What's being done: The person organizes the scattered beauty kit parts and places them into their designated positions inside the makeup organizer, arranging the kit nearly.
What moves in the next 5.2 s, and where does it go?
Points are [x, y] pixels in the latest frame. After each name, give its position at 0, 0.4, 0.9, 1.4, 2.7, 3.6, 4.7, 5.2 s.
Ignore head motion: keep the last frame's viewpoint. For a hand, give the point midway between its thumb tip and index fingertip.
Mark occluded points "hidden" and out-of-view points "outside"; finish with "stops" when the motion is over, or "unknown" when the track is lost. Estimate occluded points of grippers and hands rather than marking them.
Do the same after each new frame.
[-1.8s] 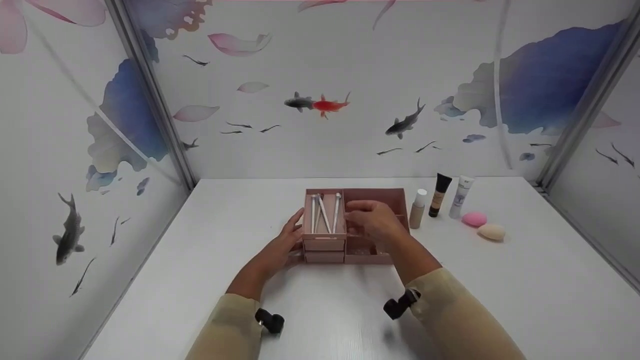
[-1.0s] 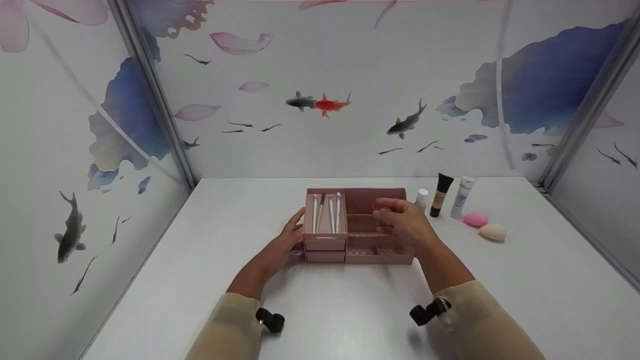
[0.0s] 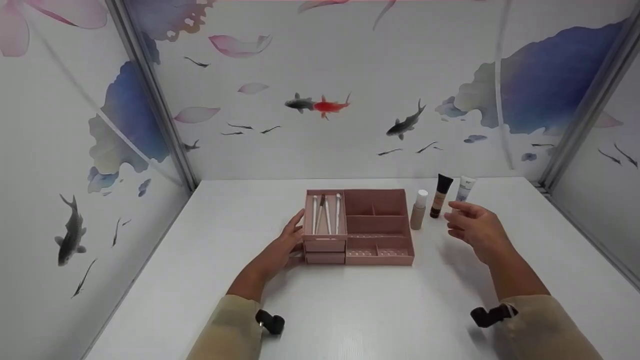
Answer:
beige makeup sponge: [492, 233] [492, 233] [492, 233] [492, 233] [492, 232] [471, 221] [395, 215] [374, 219]
right hand: [448, 209] [470, 213] [489, 214] [501, 217] [499, 229] [476, 219] [402, 216] [382, 222]

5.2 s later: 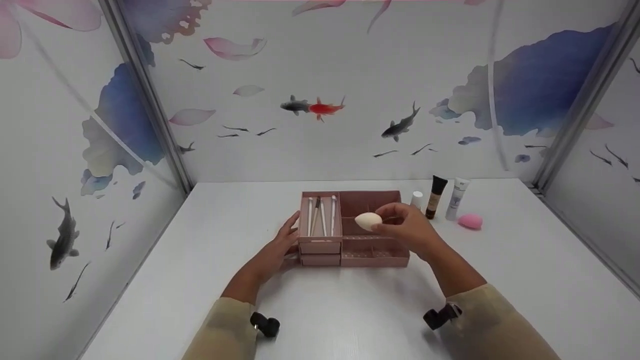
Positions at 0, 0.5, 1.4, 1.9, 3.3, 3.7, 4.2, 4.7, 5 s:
beige makeup sponge: [369, 221] [363, 235] [360, 249] stops
right hand: [377, 223] [372, 235] [370, 249] [387, 225] [476, 207] [482, 214] [480, 216] [479, 219] [475, 216]

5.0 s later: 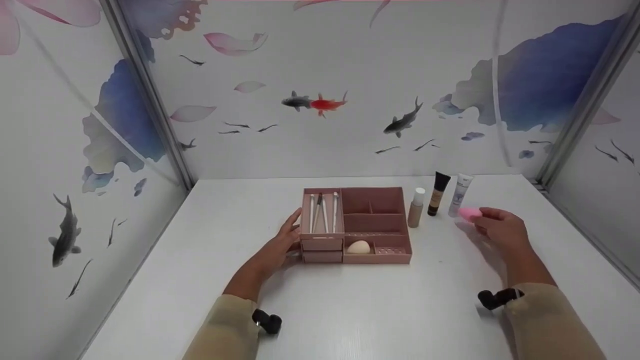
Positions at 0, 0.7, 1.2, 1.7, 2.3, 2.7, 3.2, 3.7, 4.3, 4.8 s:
pink makeup sponge: [470, 213] [454, 210] [421, 219] [403, 230] [396, 240] [386, 246] stops
right hand: [478, 212] [460, 210] [429, 217] [412, 230] [403, 241] [406, 238] [413, 230] [423, 222] [455, 201] [476, 180]

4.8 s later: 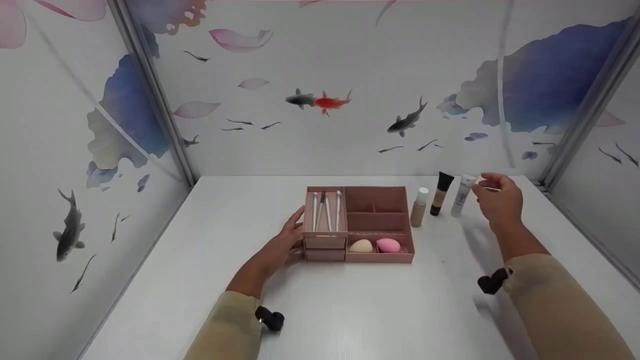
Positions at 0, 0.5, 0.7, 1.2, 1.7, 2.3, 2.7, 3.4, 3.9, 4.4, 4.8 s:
white cosmetic tube: [462, 195] [462, 195] [462, 195] [461, 199] [453, 200] [431, 193] [402, 187] [365, 190] [353, 195] stops
right hand: [480, 180] [476, 176] [474, 178] [475, 180] [469, 181] [445, 172] [416, 168] [374, 173] [362, 184] stops

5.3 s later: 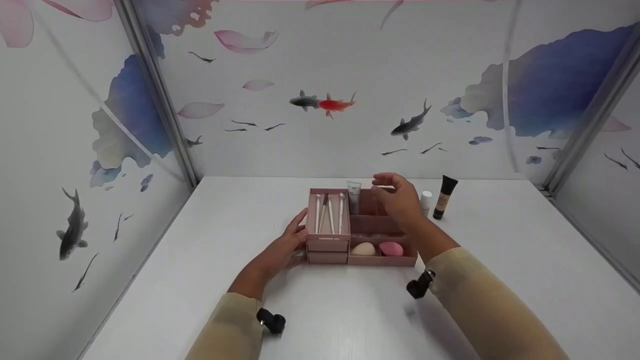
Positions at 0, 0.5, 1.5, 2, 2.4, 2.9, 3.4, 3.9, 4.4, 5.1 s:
black and tan makeup tube: [444, 197] [444, 197] [444, 197] [444, 197] [444, 197] [443, 198] [445, 200] [442, 204] [436, 199] [401, 191]
right hand: [377, 184] [404, 187] [454, 197] [460, 193] [459, 185] [455, 182] [457, 185] [455, 187] [450, 179] [415, 173]

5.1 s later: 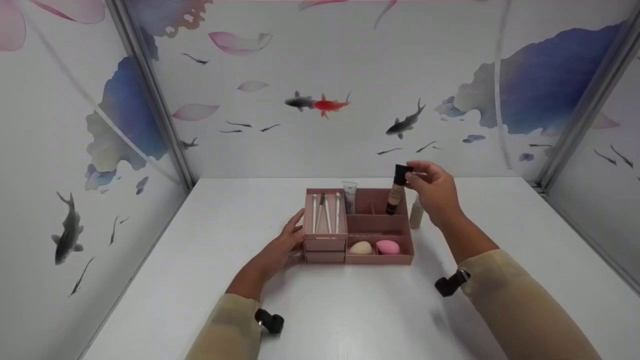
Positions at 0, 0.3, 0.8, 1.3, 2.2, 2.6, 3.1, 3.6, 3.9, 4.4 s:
black and tan makeup tube: [397, 189] [381, 189] [371, 197] [366, 200] stops
right hand: [410, 171] [396, 173] [382, 185] [375, 192] [412, 185] [427, 184] [434, 186] [427, 192] [424, 199] [420, 203]

